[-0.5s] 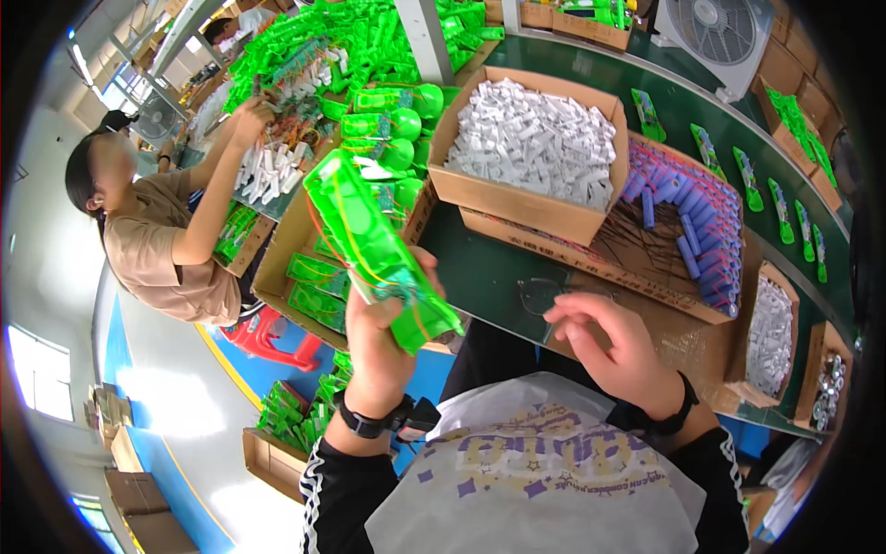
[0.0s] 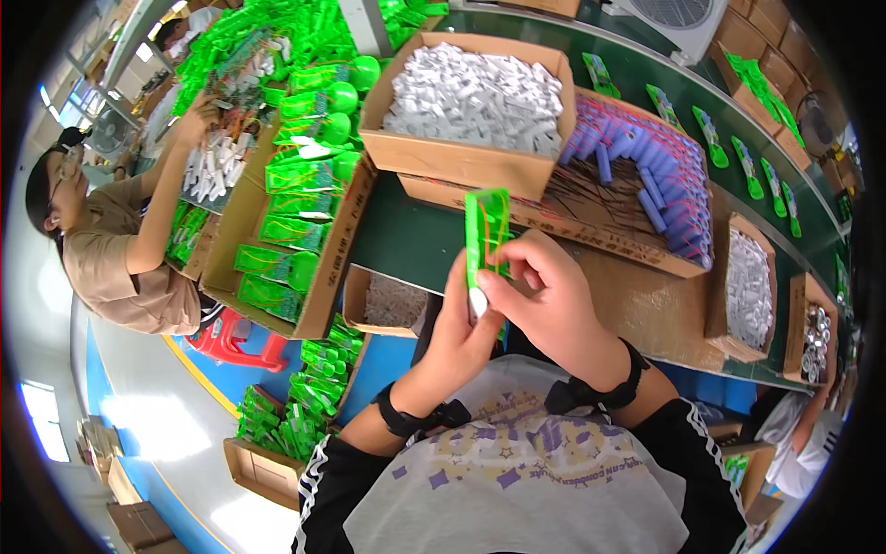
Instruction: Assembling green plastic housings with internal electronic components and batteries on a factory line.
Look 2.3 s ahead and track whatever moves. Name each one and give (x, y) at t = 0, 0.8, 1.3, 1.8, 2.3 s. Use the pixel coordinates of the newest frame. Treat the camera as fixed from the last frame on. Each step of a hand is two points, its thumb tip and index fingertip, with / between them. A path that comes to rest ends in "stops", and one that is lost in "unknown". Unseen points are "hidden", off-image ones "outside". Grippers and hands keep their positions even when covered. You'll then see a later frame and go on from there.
green plastic housing with wires: (487, 256) (487, 276) (487, 273) (497, 289) (446, 257)
left hand: (500, 303)/(480, 242) (499, 315)/(480, 269) (500, 316)/(480, 268) (506, 340)/(489, 286) (456, 298)/(456, 257)
right hand: (485, 282)/(500, 263) (493, 292)/(499, 288) (499, 286)/(503, 283) (507, 297)/(506, 291) (473, 314)/(485, 308)

